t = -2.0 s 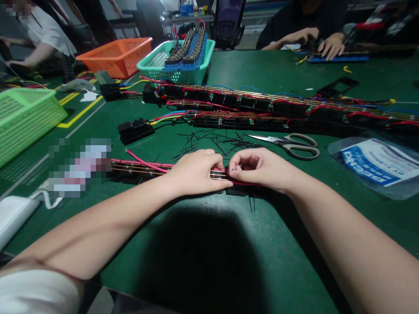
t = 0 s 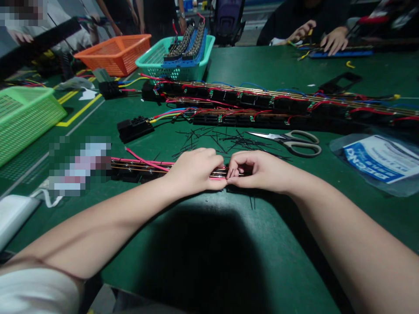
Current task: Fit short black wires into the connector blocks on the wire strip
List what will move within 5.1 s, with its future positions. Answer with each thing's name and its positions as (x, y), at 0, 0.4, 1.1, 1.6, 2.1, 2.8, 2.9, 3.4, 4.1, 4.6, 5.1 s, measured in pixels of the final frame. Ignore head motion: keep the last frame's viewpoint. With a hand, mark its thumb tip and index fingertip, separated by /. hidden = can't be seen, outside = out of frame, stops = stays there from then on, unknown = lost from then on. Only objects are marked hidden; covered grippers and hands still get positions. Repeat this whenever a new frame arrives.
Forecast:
short black wire: (230, 174) (232, 176) (234, 180) (232, 184) (228, 183) stops
left hand: (224, 179)/(215, 170) (235, 184)/(220, 170) (232, 180)/(229, 181) (223, 197)/(221, 205) (226, 199)/(225, 201) (228, 201)/(225, 195) (227, 201)/(225, 196) (226, 200)/(223, 197) (224, 204)/(222, 204) (223, 203)/(220, 207) (224, 201)/(219, 206)
right hand: (230, 184)/(233, 179) (232, 185)/(239, 181) (234, 185)/(241, 183) (238, 183)/(228, 175) (236, 181)/(234, 172) stops

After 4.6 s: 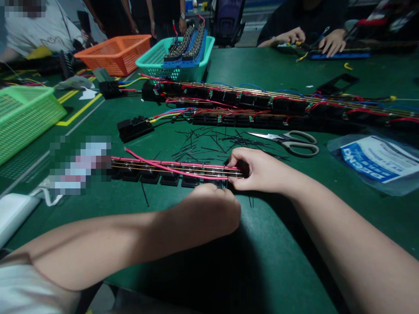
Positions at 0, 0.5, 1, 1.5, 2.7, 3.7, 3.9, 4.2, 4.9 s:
black connector strip with copper and red wires: (182, 172) (182, 172) (181, 172) (181, 172) (179, 171) (173, 172) (173, 171) stops
short black wire: (226, 185) (226, 185) (226, 186) (225, 186) (220, 194) stops
left hand: (222, 202)/(219, 206) (222, 199)/(218, 205) (221, 202)/(221, 210) (220, 201)/(217, 209) (217, 188)/(220, 181) (198, 169)/(197, 171) (199, 170)/(197, 170) (200, 170)/(198, 169) (192, 173)/(193, 163)
right hand: (234, 181)/(233, 172) (234, 181)/(233, 172) (234, 181)/(233, 172) (234, 180)/(233, 172) (233, 181)/(233, 172) (232, 180)/(232, 172) (231, 179)/(232, 172) (220, 178)/(217, 166) (219, 177)/(216, 170)

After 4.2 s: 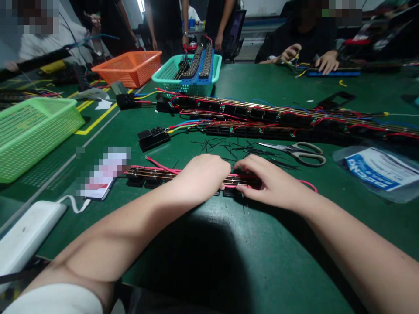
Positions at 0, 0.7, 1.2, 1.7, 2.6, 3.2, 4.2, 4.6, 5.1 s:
left hand: (222, 181)/(219, 179) (215, 183)/(214, 174) (214, 183)/(212, 176) (215, 182)/(213, 176) (213, 184)/(212, 180) (217, 182)/(215, 180) (215, 157)/(219, 155) (210, 154)/(213, 155) (206, 162)/(206, 165)

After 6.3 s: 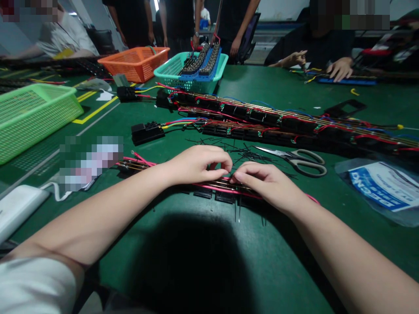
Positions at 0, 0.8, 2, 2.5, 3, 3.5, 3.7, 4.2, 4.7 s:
short black wire: (232, 173) (239, 170) (233, 175) (232, 177) (231, 179) (232, 178) (231, 178) (231, 181) (231, 182)
left hand: (225, 173)/(227, 174) (218, 189)/(216, 178) (228, 193)/(226, 183) (227, 192)/(227, 181) (222, 194)/(230, 182) (231, 199)/(232, 181) (232, 196)/(226, 182) stops
right hand: (232, 174)/(231, 182) (236, 170)/(242, 172) (233, 175)/(238, 173) (233, 175)/(239, 167) (232, 179)/(236, 174) (230, 180)/(234, 174) (230, 181)/(235, 174) (231, 186)/(234, 182) (232, 187)/(233, 184)

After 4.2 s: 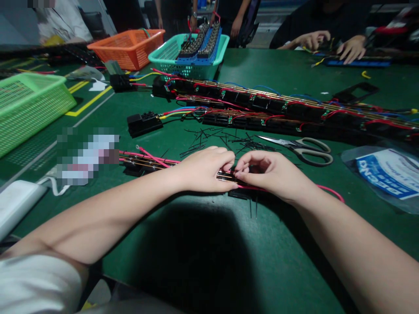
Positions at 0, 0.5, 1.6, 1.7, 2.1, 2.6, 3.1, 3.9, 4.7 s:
left hand: (236, 186)/(225, 172) (237, 186)/(225, 173) (237, 185)/(224, 174) (237, 185)/(225, 174) (236, 185)/(224, 174) (237, 185)/(223, 174) (237, 186)/(223, 173) (236, 184)/(224, 175) (234, 181)/(232, 180)

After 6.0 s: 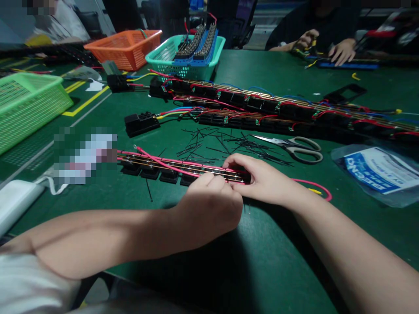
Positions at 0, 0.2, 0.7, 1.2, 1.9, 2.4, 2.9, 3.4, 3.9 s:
left hand: (228, 191)/(225, 197) (227, 191)/(223, 200) (223, 187)/(219, 194) (227, 193)/(223, 200) (225, 195)/(222, 204) (224, 195)/(220, 203) (221, 193)/(221, 200) (219, 196)/(219, 207) (216, 196)/(217, 206)

